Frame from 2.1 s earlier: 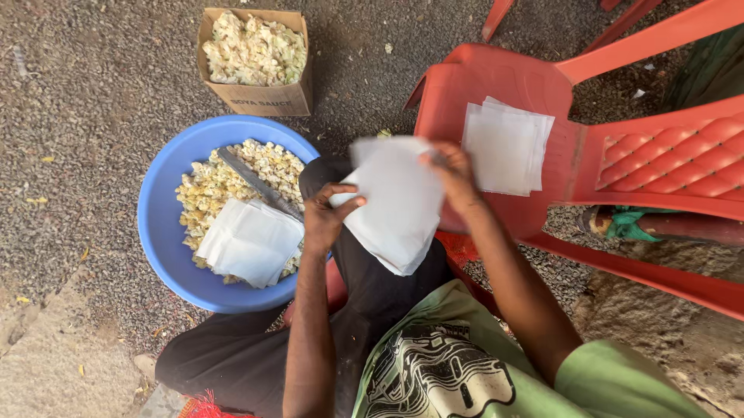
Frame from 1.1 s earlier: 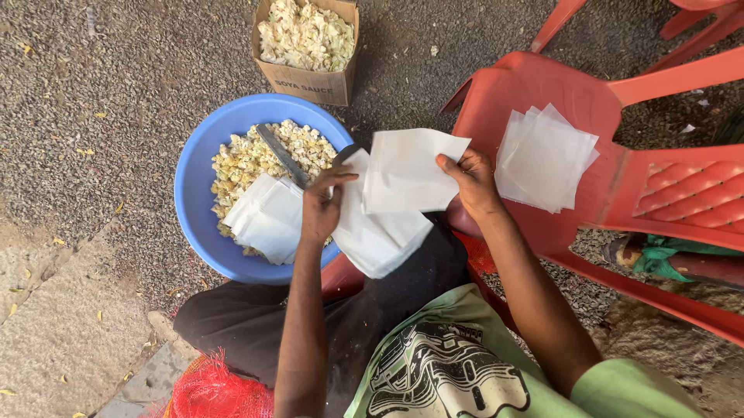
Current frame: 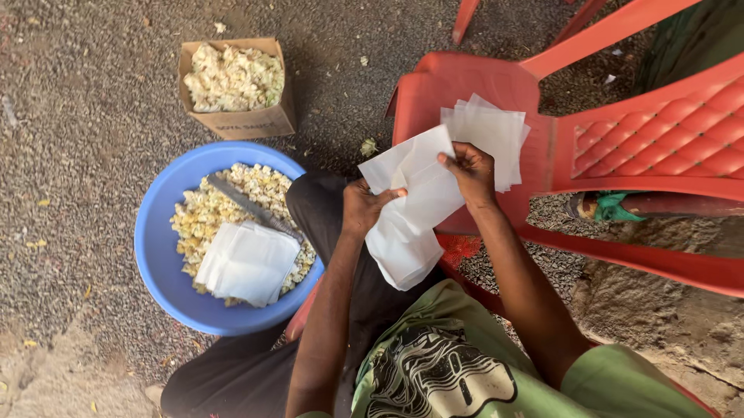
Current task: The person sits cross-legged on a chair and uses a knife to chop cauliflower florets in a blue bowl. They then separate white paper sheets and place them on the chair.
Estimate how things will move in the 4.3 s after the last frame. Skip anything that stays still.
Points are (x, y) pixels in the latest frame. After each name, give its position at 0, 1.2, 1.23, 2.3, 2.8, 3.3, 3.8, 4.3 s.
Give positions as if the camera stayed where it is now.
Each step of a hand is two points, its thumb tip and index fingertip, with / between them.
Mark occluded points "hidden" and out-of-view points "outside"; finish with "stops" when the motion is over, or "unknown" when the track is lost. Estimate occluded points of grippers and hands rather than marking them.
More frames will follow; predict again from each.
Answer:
stack of white paper sheets: (402, 246) (404, 217) (406, 217) (370, 227) (378, 229) (385, 210) (386, 205) (396, 221)
white paper sheet: (415, 180) (467, 154) (471, 155) (489, 149) (489, 149) hidden hidden hidden
white paper sheet: hidden hidden hidden (407, 169) (398, 166) (473, 155) hidden hidden
white paper sheet: hidden hidden hidden hidden hidden hidden (454, 152) (493, 154)
left hand: (406, 191)/(398, 183) (395, 187)/(380, 159) (393, 189)/(379, 162) (350, 187)/(352, 176) (382, 180)/(375, 176) (386, 194)/(381, 186) (373, 187)/(373, 183) (391, 197)/(389, 186)
right hand: (441, 153)/(444, 144) (483, 140)/(494, 127) (484, 140)/(500, 124) (433, 137)/(429, 152) (425, 160)/(427, 153) (443, 175)/(436, 165) (470, 154)/(473, 152) (418, 174)/(413, 168)

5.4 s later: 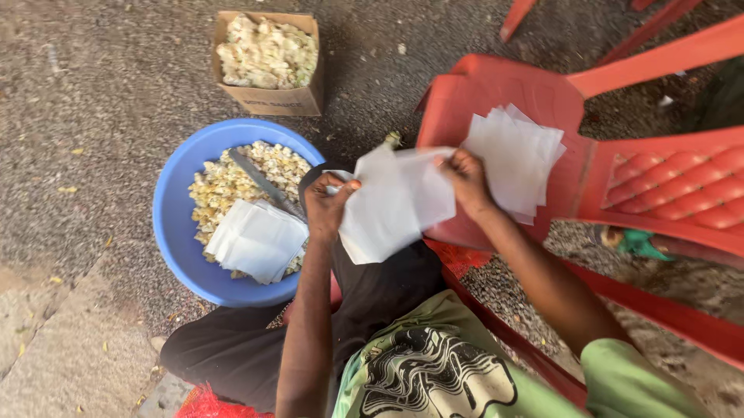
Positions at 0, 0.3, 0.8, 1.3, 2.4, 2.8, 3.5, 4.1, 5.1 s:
stack of white paper sheets: (378, 215) (377, 213) (397, 191) (379, 193) (373, 192) (370, 207) (381, 207) (372, 209) (400, 217)
white paper sheet: (421, 188) (480, 160) (501, 157) hidden hidden hidden hidden hidden hidden
white paper sheet: hidden hidden (436, 158) (476, 159) (499, 162) hidden hidden hidden hidden
white paper sheet: hidden hidden hidden hidden hidden (427, 151) (472, 162) (472, 165) (486, 165)
left hand: (359, 182)/(347, 188) (361, 186)/(357, 180) (378, 182)/(373, 174) (378, 180)/(370, 167) (358, 186)/(355, 183) (355, 184)/(356, 185) (371, 192)/(365, 189) (351, 184)/(332, 156) (382, 177)/(387, 188)
right hand: (437, 162)/(437, 162) (512, 150)/(518, 148) (430, 162)/(428, 157) (471, 153)/(493, 129) (411, 163)/(412, 148) (470, 141)/(476, 128) (499, 156)/(512, 145) (500, 150)/(508, 165) (504, 151)/(506, 145)

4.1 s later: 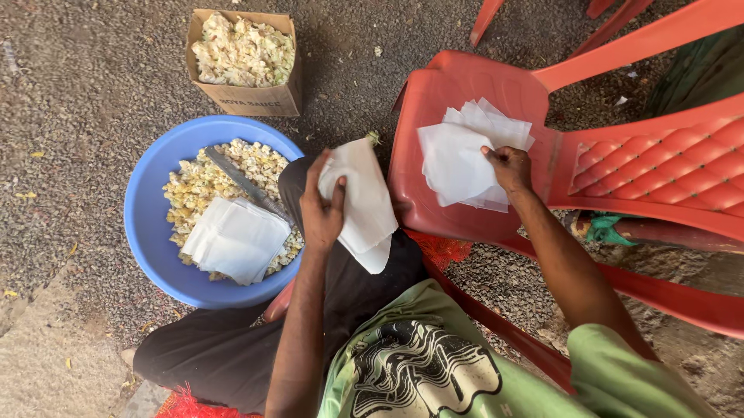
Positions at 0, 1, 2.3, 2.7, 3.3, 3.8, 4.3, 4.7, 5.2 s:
stack of white paper sheets: (363, 203) (390, 212) (304, 250) (304, 220) (361, 189) (365, 201) (382, 194) (366, 190) (367, 195)
white paper sheet: (458, 163) (473, 157) (473, 157) (473, 157) (473, 157) hidden hidden hidden hidden
white paper sheet: hidden hidden hidden hidden hidden (407, 174) (468, 166) hidden hidden
white paper sheet: hidden hidden hidden hidden hidden hidden hidden (450, 149) (472, 167)
left hand: (342, 179)/(323, 151) (372, 172)/(377, 184) (272, 243)/(236, 230) (278, 209)/(275, 201) (316, 174)/(289, 150) (330, 176)/(331, 161) (351, 168)/(348, 172) (340, 167)/(332, 158) (364, 173)/(338, 151)
right hand: (484, 150)/(492, 164) (488, 149)/(489, 143) (239, 177)/(229, 167) (322, 195)/(315, 185) (398, 149)/(403, 144) (440, 148)/(438, 129) (464, 147)/(475, 127) (469, 140)/(472, 133) (397, 180)/(395, 165)

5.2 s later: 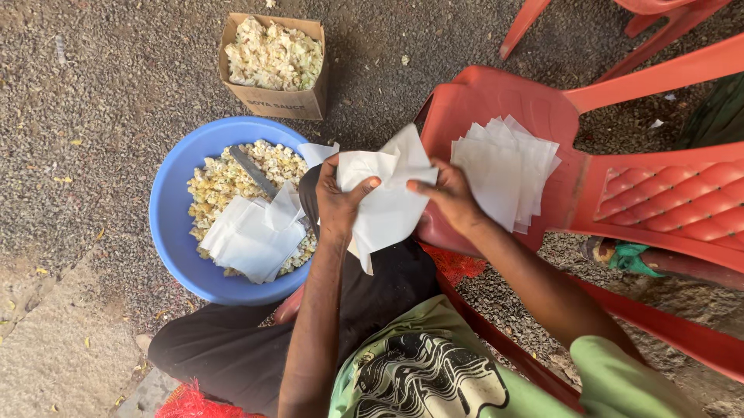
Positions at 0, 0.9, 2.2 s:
stack of white paper sheets: (381, 203) (376, 183) (385, 171)
white paper sheet: (405, 168) (477, 173) (493, 180)
left hand: (380, 181)/(355, 158) (371, 176)/(358, 163) (348, 198)/(356, 190)
right hand: (412, 189)/(410, 174) (503, 158)/(515, 140) (410, 152)/(409, 154)

